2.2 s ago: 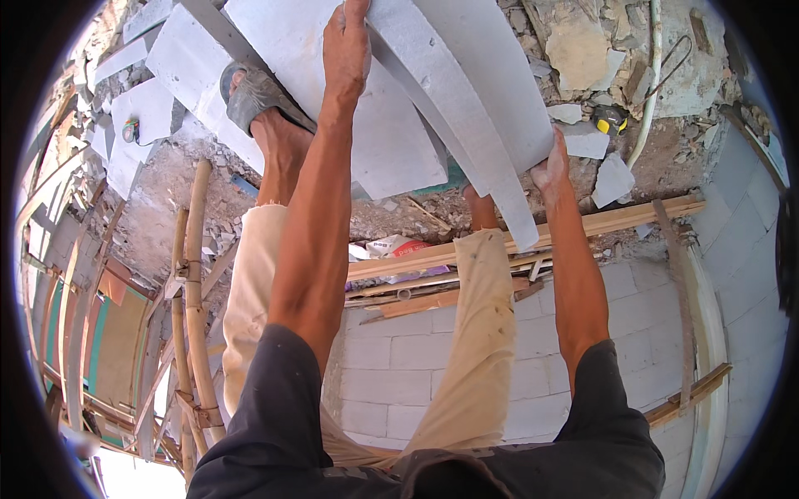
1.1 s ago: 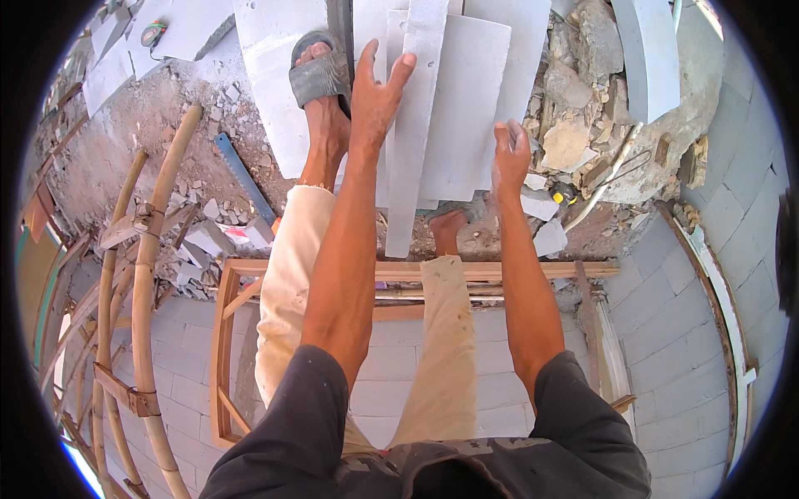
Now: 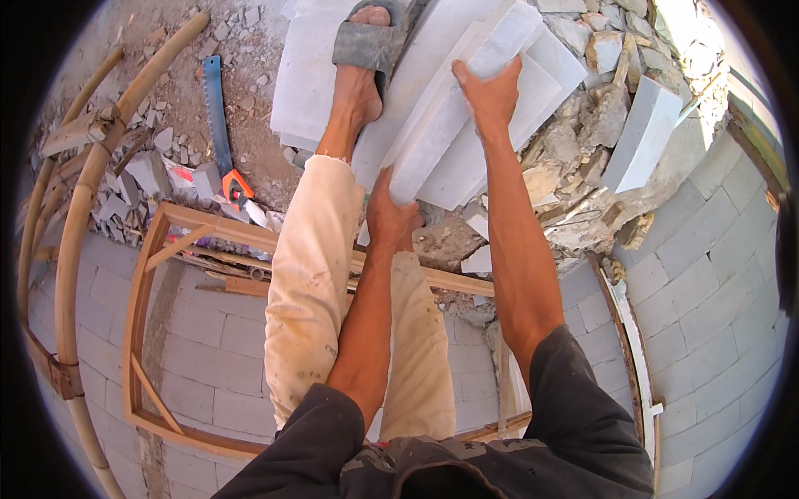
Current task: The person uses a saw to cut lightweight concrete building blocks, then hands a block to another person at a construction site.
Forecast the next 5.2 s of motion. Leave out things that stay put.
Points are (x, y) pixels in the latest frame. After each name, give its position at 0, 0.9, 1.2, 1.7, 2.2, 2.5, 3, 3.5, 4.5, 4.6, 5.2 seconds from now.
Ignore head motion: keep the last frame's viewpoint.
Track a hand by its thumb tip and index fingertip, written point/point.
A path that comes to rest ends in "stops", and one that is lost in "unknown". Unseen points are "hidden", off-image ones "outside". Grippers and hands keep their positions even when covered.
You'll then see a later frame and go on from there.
long narrow concrete block strip: (454, 104) (443, 108) (453, 109) (437, 132) (427, 141) (432, 142) (425, 148) (428, 144) (420, 155) stops
right hand: (457, 64)/(510, 54) (454, 64)/(505, 57) (461, 62)/(511, 55) (458, 51)/(509, 52) (462, 49)/(509, 54) (469, 48)/(519, 53) (470, 51)/(518, 58) (476, 44)/(528, 52) (479, 38)/(535, 42) (477, 38)/(534, 42) (470, 58)/(506, 56)

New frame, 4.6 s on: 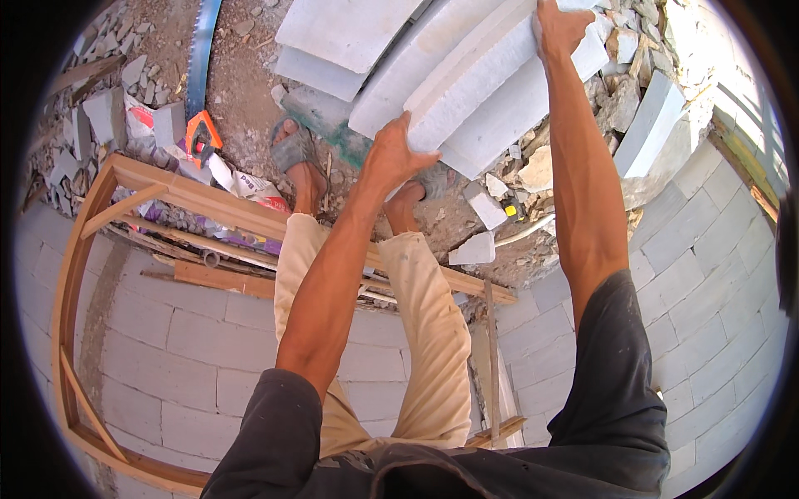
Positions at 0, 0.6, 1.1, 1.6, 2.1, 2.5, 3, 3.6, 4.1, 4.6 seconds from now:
long narrow concrete block strip: (478, 80) (484, 67) (489, 63) (461, 86) (461, 86) (461, 86) (461, 86) (461, 86) (494, 58) (487, 60)
hand saw with orange handle: (197, 77) (197, 77) (197, 77) (197, 77) (216, 70) (207, 102) (519, 96) (639, 170) (589, 150) (522, 201)
left hand: (438, 158)/(409, 116) (434, 156)/(403, 113) (441, 155)/(411, 106) (393, 127)/(376, 108) (233, 131)/(217, 124) (223, 141)/(225, 144) (399, 289)/(399, 261) (476, 82)/(526, 24) (469, 66)/(523, 11) (473, 65)/(522, 13)
right hand: outside/(586, 9) outside/(561, 14) outside (469, 25)/(476, 8) (460, 182)/(463, 173) (394, 203)/(404, 185) (366, 309)/(424, 255) (532, 232)/(563, 205) (481, 221)/(514, 192) (407, 292)/(439, 257)

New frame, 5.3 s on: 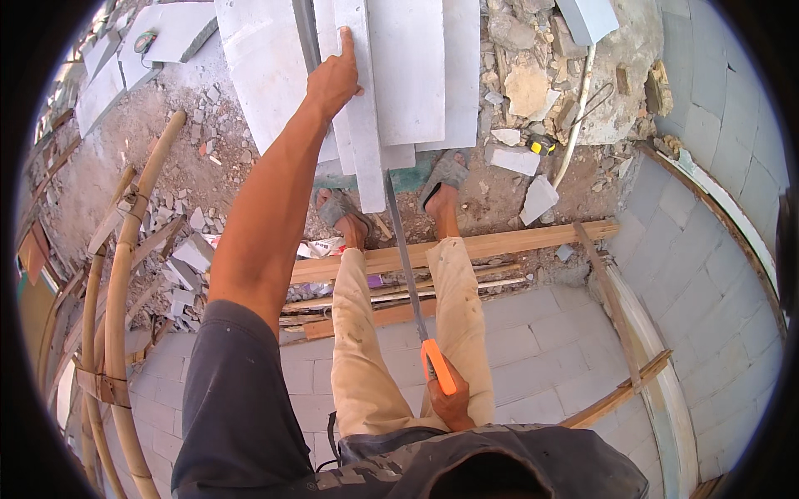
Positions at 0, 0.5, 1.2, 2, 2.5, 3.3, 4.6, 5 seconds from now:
long narrow concrete block strip: (361, 82) (359, 79) (360, 98) (346, 72) (494, 107) (501, 99) (491, 81) (491, 81)
hand saw with orange handle: (408, 272) (403, 86) (398, 249) (541, 230) (617, 238) (615, 189) (269, 278) (224, 368)
left hand: (359, 88)/(346, 30) (356, 88)/(345, 28) (358, 87)/(341, 25) (379, 112)/(335, 100) (511, 150)/(484, 130) (514, 135)/(486, 117) (372, 253)/(379, 259) (344, 289)/(353, 287)
right hand: (436, 371)/(442, 342) (423, 183)/(430, 148) (432, 348)/(437, 317) (516, 328)/(519, 306) (570, 308)/(572, 315) (574, 289)/(580, 270) (456, 189)/(453, 168) (503, 143)/(504, 127)

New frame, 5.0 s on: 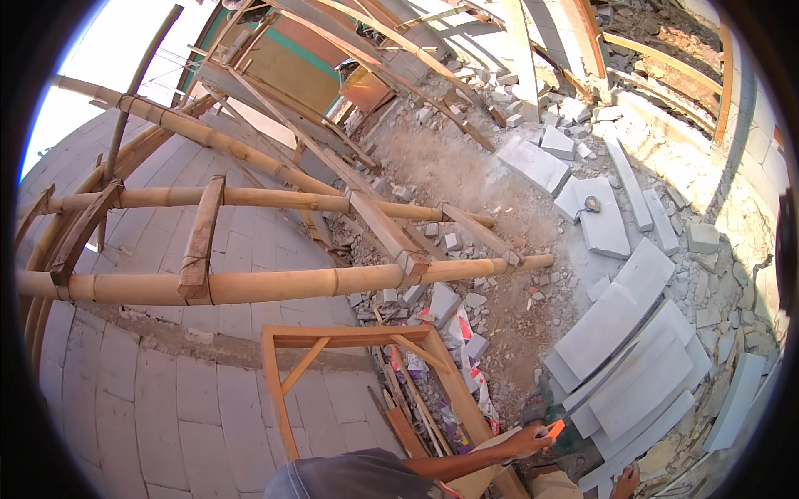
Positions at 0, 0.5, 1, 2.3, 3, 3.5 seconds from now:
wide rectangular concrete block: (642, 383) (642, 383) (640, 387) (661, 371) (663, 363) (660, 364)
hand saw with orange handle: (578, 407) (591, 378) (613, 381) (644, 371) (660, 371) (660, 371)
left hand: (557, 438)/(549, 443) (559, 417)/(555, 427) (586, 431)/(578, 432) (606, 420)/(604, 413) (631, 428)/(626, 424) (626, 425)/(619, 425)
right hand: (629, 465)/(636, 460) (675, 387)/(678, 389) (690, 359)/(680, 366) (682, 376)/(699, 354) (687, 373)/(697, 341) (685, 330)/(689, 336)

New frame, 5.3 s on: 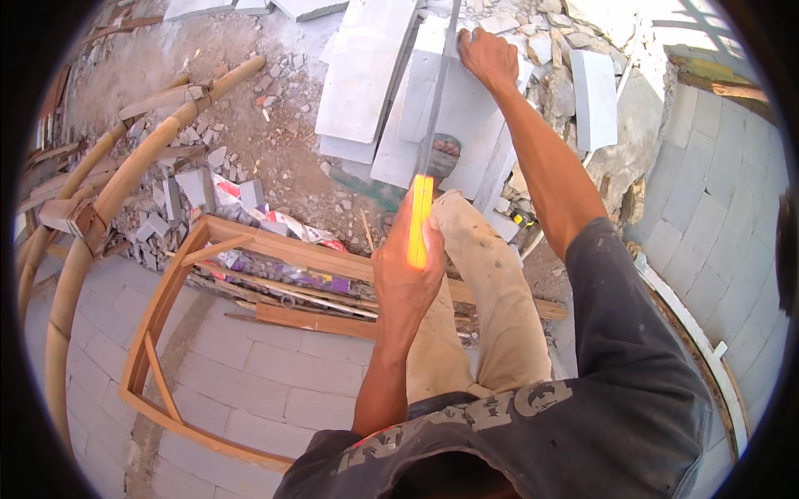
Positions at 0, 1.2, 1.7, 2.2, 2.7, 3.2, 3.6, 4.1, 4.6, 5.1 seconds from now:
hand saw with orange handle: (431, 131) (436, 83) (444, 83) (440, 135) (430, 138) (441, 87) (437, 83) (444, 108) (433, 166) (434, 140)
left hand: (436, 213)/(421, 185) (452, 188)/(435, 157) (453, 186)/(437, 156) (444, 227)/(428, 192) (443, 221)/(422, 187) (453, 167)/(433, 139) (449, 162)/(438, 139) (452, 205)/(438, 167) (435, 257)/(422, 220) (441, 210)/(428, 181)
right hand: (468, 34)/(478, 43) (472, 28)/(483, 40) (483, 28)/(492, 38) (482, 30)/(491, 41) (480, 32)/(491, 40) (479, 32)/(491, 39) (476, 32)/(489, 40) (487, 30)/(497, 38) (486, 31)/(493, 40) (480, 31)/(489, 36)

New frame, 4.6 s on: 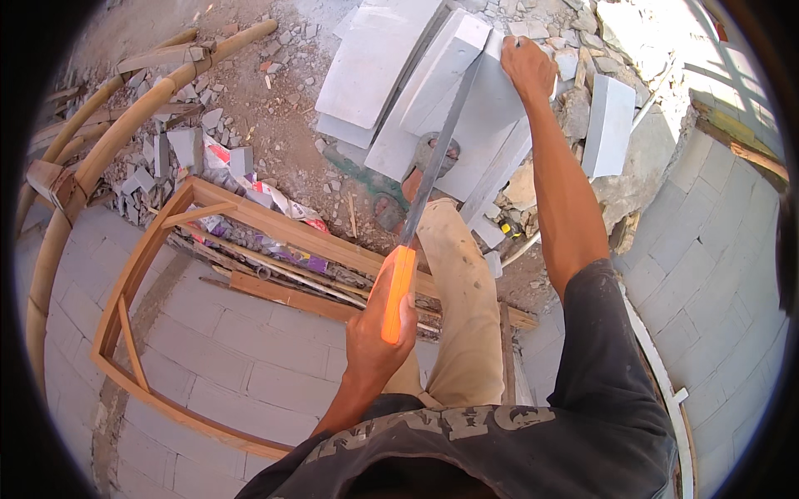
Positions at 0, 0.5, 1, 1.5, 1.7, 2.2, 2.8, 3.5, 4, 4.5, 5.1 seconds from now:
hand saw with orange handle: (428, 185) (435, 155) (446, 108) (438, 133) (420, 176) (427, 144) (436, 129) (412, 194) (411, 171) (415, 147) (424, 139)
left hand: (415, 280)/(407, 240) (429, 231)/(421, 198) (458, 182)/(441, 160) (454, 205)/(433, 177) (431, 243)/(411, 215) (435, 214)/(420, 186) (442, 195)/(431, 165) (413, 259)/(402, 228) (417, 232)/(406, 201) (425, 208)/(411, 183) (431, 201)/(418, 179)

